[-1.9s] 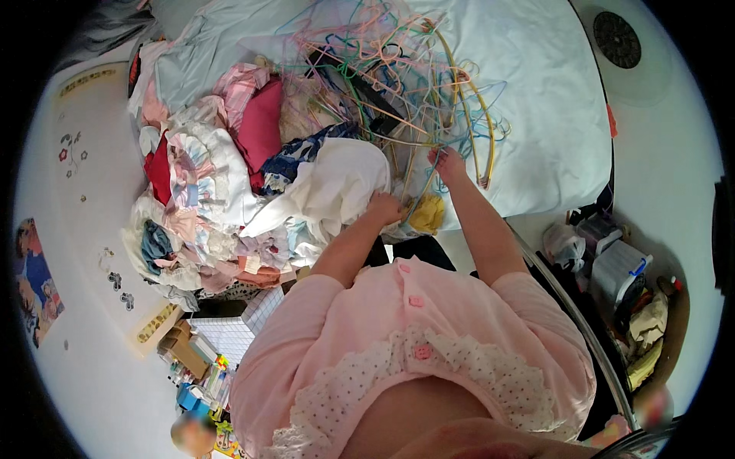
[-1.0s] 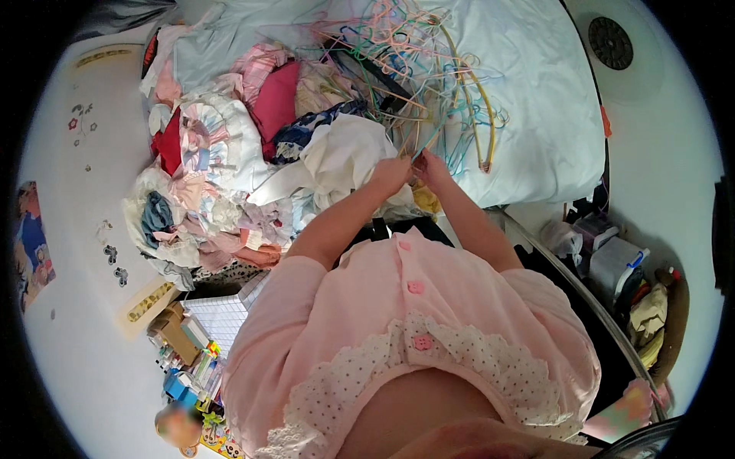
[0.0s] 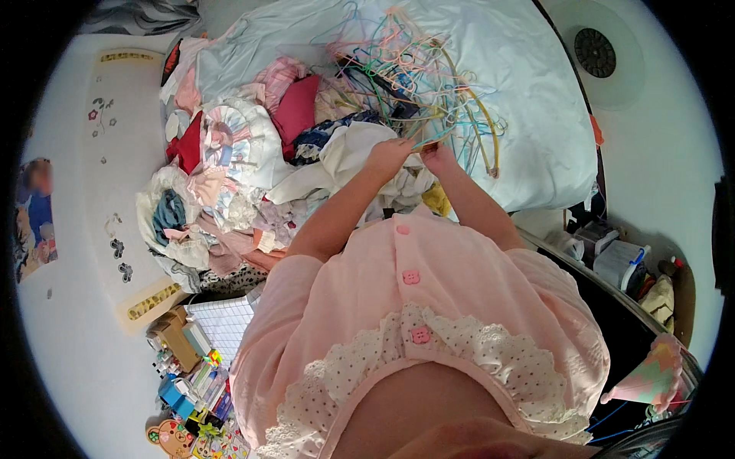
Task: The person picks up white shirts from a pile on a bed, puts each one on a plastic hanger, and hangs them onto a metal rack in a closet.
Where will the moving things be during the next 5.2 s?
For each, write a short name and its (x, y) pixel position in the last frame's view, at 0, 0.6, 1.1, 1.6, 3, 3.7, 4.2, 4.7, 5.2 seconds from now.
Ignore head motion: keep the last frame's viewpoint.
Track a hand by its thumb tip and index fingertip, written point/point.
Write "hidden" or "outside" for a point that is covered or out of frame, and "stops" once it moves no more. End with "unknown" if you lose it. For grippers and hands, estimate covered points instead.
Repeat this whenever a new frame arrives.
white long-sleeved shirt: (347, 155) (347, 155) (347, 155) (347, 155) (347, 155) (372, 162) (349, 169) (298, 207) (282, 203)
turquoise plastic hanger: (427, 140) (439, 136) (403, 107) (371, 122) (397, 156) (456, 171) (388, 154) (285, 181) (264, 165)
beige hanger: (423, 143) (446, 155) (458, 159) (465, 172) (454, 180) hidden hidden hidden hidden
left hand: (409, 155)/(412, 144) (419, 154)/(415, 150) (361, 117)/(360, 122) (322, 130)/(327, 138) (352, 164)/(350, 173) (346, 158)/(345, 151) (320, 172)/(315, 164) (262, 203)/(264, 194) (243, 201)/(246, 197)
right hand: (436, 139)/(432, 138) (462, 149)/(454, 159) (476, 153)/(470, 161) (463, 174)/(471, 173) (438, 152)/(442, 139) (449, 175)/(446, 174) (381, 177)/(388, 155) (293, 189)/(281, 166) (290, 180)/(285, 168)

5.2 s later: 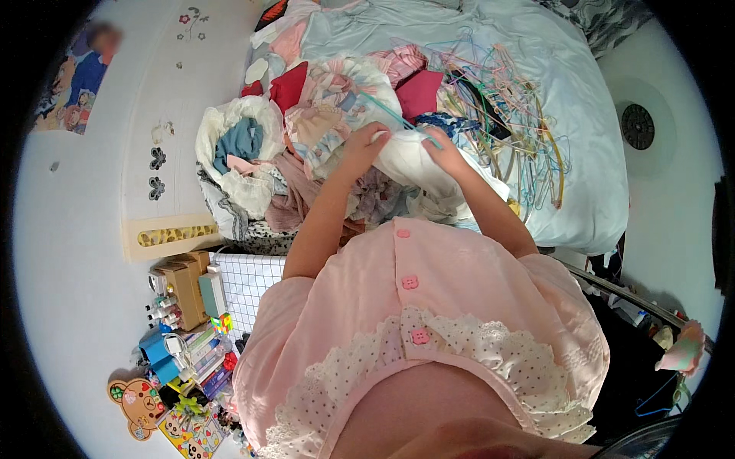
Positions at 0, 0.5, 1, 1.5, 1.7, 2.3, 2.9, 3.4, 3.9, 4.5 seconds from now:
white long-sleeved shirt: (411, 161) (435, 165) (446, 162) (478, 151) (476, 152) (454, 164) (433, 132) (467, 146) (467, 150) (467, 155)
turquoise plastic hanger: (402, 120) (428, 116) (467, 137) (507, 105) (503, 119) (514, 129) (507, 110) (521, 114) (521, 116) (512, 113)
left hand: (391, 137)/(390, 136) (436, 144)/(433, 134) (436, 127)/(434, 123) (433, 132)/(426, 130) (450, 130)/(442, 125) (449, 142)/(441, 135) (495, 146)/(497, 138) (466, 118)/(472, 106) (478, 120)/(472, 113) (477, 126)/(479, 118)
right hand: (424, 144)/(421, 131) (450, 141)/(450, 136) (459, 148)/(452, 133) (529, 131)/(531, 126) (535, 133)/(531, 132) (552, 115)/(550, 125) (495, 108)/(487, 119) (514, 108)/(507, 118) (510, 111)/(506, 126) (498, 117)/(497, 123)

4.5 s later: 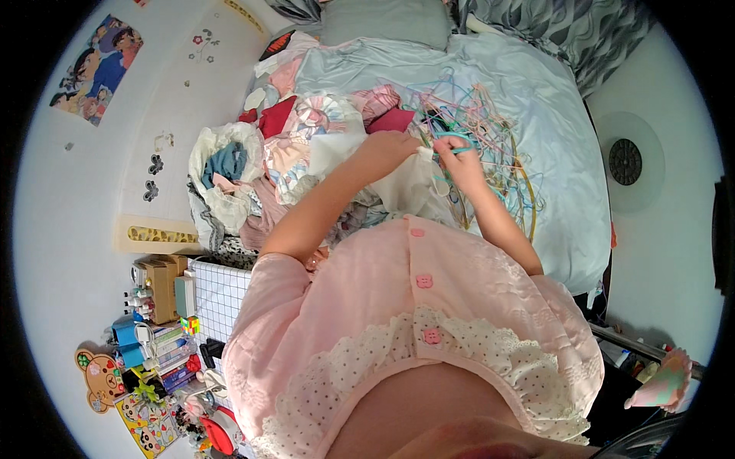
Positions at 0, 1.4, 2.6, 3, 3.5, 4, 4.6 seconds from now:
white long-sleeved shirt: (404, 184) (376, 164) (400, 183) (399, 184) (400, 184) (407, 179) (407, 172)
turquoise plastic hanger: (450, 141) (365, 111) (375, 146) (376, 146) (397, 148) (429, 128) (434, 124)
left hand: (414, 156)/(417, 148) (335, 131)/(328, 119) (354, 156)/(350, 147) (355, 157)/(352, 147) (381, 156)/(378, 144) (354, 149)/(351, 138) (346, 144)/(337, 139)
right hand: (435, 146)/(436, 152) (444, 159)/(447, 149) (463, 154)/(464, 149) (461, 158)/(463, 148) (438, 163)/(441, 152) (462, 146)/(466, 139) (475, 148)/(479, 138)

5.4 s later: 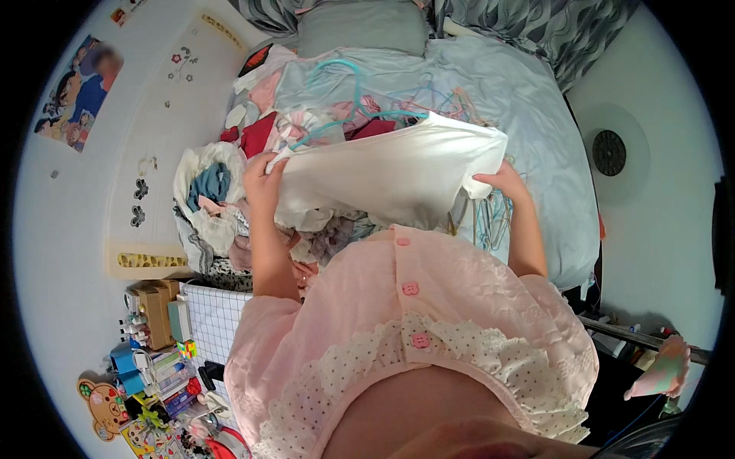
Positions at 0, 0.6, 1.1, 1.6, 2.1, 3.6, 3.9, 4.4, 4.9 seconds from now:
white long-sleeved shirt: (385, 172) (399, 169) (382, 168) (364, 178) (359, 171) (365, 180) (381, 165) (419, 158) (370, 187)
turquoise plastic hanger: (354, 115) (334, 119) (315, 130) (309, 131) (293, 121) (451, 143) (494, 133) (528, 146) (429, 151)
left hand: (284, 162)/(275, 158) (281, 172)/(276, 170) (267, 179)/(262, 178) (254, 175)/(250, 174) (248, 175)/(246, 176) (286, 171)/(285, 164) (288, 179)/(293, 170) (287, 196)/(284, 190) (299, 171)/(296, 165)
right hand: (477, 176)/(477, 164) (506, 189)/(501, 187) (489, 203)/(494, 190) (480, 229)/(484, 225) (514, 243)/(518, 246) (484, 180)/(487, 177) (514, 179)/(514, 178) (530, 192)/(528, 193) (473, 189)/(474, 188)

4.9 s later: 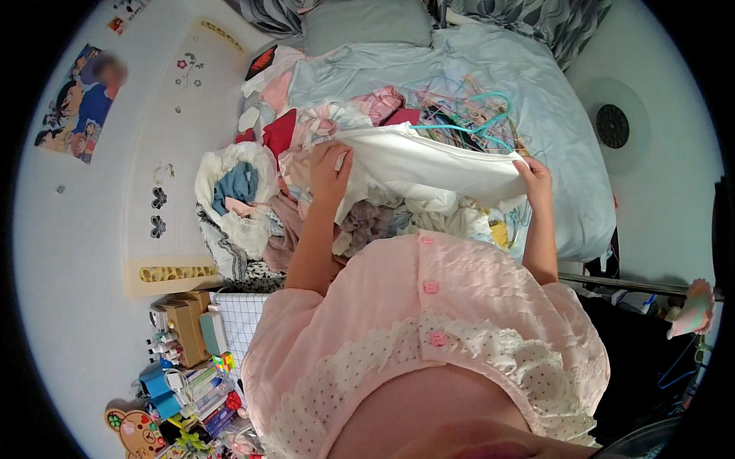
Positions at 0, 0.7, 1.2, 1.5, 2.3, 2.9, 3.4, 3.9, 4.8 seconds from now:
white long-sleeved shirt: (425, 166) (433, 183) (425, 181) (424, 183) (430, 170) (445, 188) (448, 193) (433, 190) (429, 168)
turquoise plastic hanger: (471, 131) (462, 155) (456, 156) (455, 158) (493, 142) (456, 157) (455, 166) (424, 162) (361, 124)
left hand: (353, 155)/(350, 149) (366, 164)/(370, 154) (351, 154)/(354, 149) (350, 153)/(349, 147) (337, 147)/(338, 142) (388, 168)/(391, 155) (391, 173)/(389, 163) (373, 172)/(358, 164) (327, 157)/(318, 155)
right hand: (515, 163)/(514, 162) (509, 177)/(506, 175) (505, 177)/(504, 179) (507, 180)/(509, 184) (528, 179)/(527, 183) (508, 181)/(507, 187) (511, 180)/(511, 185) (510, 180)/(510, 174) (519, 174)/(517, 161)

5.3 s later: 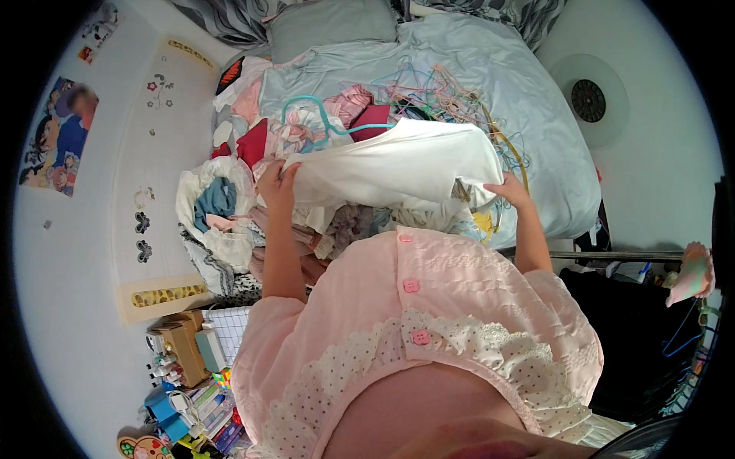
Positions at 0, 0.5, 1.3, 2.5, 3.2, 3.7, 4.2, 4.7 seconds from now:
white long-sleeved shirt: (390, 166) (389, 162) (412, 120) (412, 149) (410, 134) (427, 144) (426, 155) (434, 159)
turquoise plastic hanger: (333, 130) (324, 129) (408, 99) (414, 87) (369, 47) (393, 73) (426, 90) (447, 97)
left hand: (299, 165)/(289, 164) (291, 164)/(283, 162) (379, 151)/(384, 141) (317, 136)/(313, 125) (299, 133)/(289, 133) (323, 144)/(315, 145) (342, 150)/(333, 150) (367, 143)/(358, 141)
right hand: (487, 188)/(488, 179) (511, 202)/(518, 198) (389, 149)/(388, 144) (497, 121)/(518, 96) (512, 113)/(506, 97) (527, 139)/(522, 129) (515, 139)/(512, 128) (511, 159)/(514, 142)

